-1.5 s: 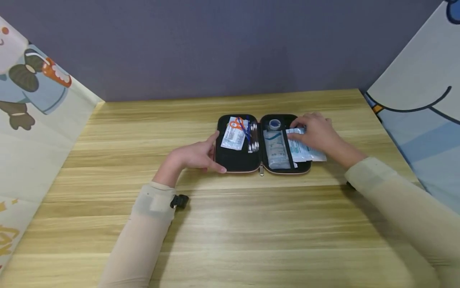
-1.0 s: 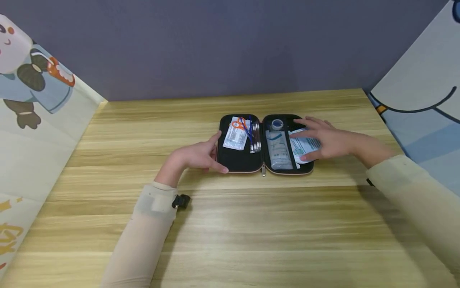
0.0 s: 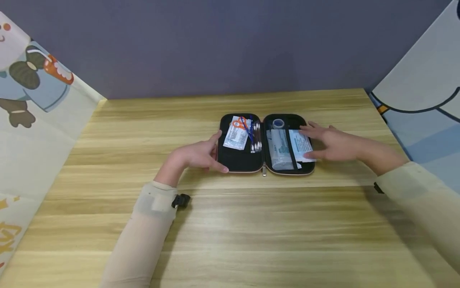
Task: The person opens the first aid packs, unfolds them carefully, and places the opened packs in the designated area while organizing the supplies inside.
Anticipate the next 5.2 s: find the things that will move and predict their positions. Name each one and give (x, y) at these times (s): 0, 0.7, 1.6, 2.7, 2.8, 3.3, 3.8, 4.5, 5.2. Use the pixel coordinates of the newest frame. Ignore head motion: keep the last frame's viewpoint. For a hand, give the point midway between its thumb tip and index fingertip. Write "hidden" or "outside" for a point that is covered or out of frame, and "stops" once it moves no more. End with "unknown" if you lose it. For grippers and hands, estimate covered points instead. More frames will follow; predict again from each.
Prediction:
white wipe sachet: (236, 134) (236, 134) (236, 134) (236, 134) (236, 134) (236, 134) (234, 137) (231, 112) (304, 124)
right hand: (304, 144) (296, 149) (300, 151) (298, 141) (295, 138) (254, 130) (235, 139) (230, 114) (302, 112)

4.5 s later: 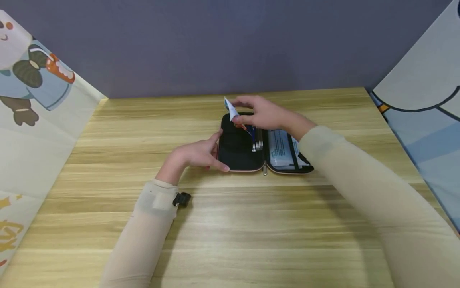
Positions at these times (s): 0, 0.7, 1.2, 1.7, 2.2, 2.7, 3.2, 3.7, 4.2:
white wipe sachet: (232, 111) (305, 123) (311, 146) (307, 146) (316, 148) (323, 149) (307, 143) (299, 146) (296, 145)
right hand: (231, 113) (303, 111) (318, 141) (313, 142) (311, 139) (313, 141) (304, 134) (300, 133) (299, 134)

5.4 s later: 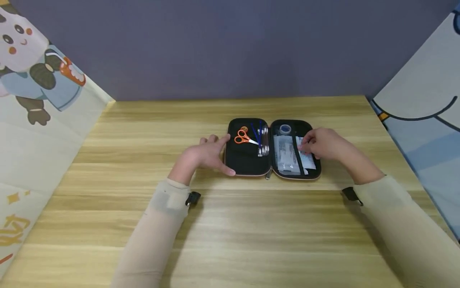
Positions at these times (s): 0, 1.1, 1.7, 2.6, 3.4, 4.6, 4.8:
orange-handled scissors: (245, 139) (245, 139) (246, 139) (247, 165) stops
blue plastic tweezers: (257, 136) (257, 136) (257, 136) (257, 136) (256, 138) (250, 149) (250, 152)

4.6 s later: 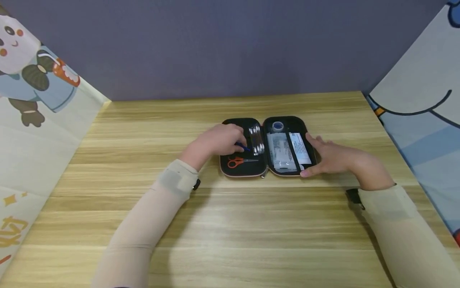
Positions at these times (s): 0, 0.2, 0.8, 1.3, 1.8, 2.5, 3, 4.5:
blue plastic tweezers: (244, 147) (244, 150) (244, 160) stops
bundle of iodine cotton swabs: (257, 141) (257, 141) (257, 141) (257, 141) (257, 138) (260, 132) (245, 143) hidden
left hand: (249, 150) (254, 150) (245, 152) (248, 152) (254, 145) (262, 131) (246, 143) (250, 138)

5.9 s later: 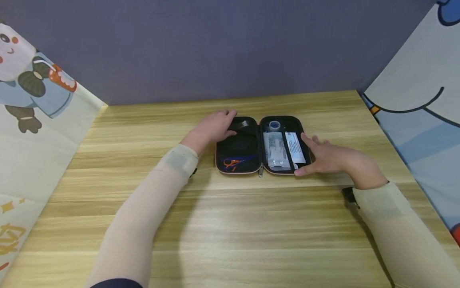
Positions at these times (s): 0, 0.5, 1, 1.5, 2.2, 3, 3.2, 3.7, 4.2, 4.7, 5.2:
black zippered first aid case: (261, 146) hidden hidden hidden (260, 147) (260, 147) (261, 147) (260, 147) (251, 152) (246, 150) (250, 146)
left hand: (238, 124) (233, 124) (231, 126) (233, 130) (234, 140) (253, 137) (254, 132) (255, 132) (230, 136) (203, 143) (211, 138)

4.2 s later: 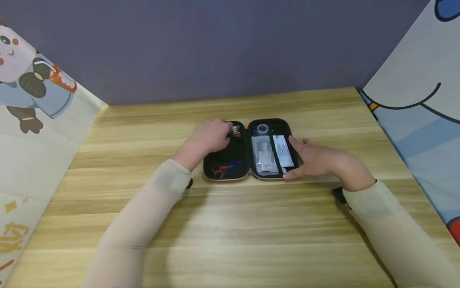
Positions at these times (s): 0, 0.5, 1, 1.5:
left hand: (229, 135) (203, 142) (210, 136) (211, 139)
right hand: (289, 156) (286, 153) (291, 151) (293, 148)

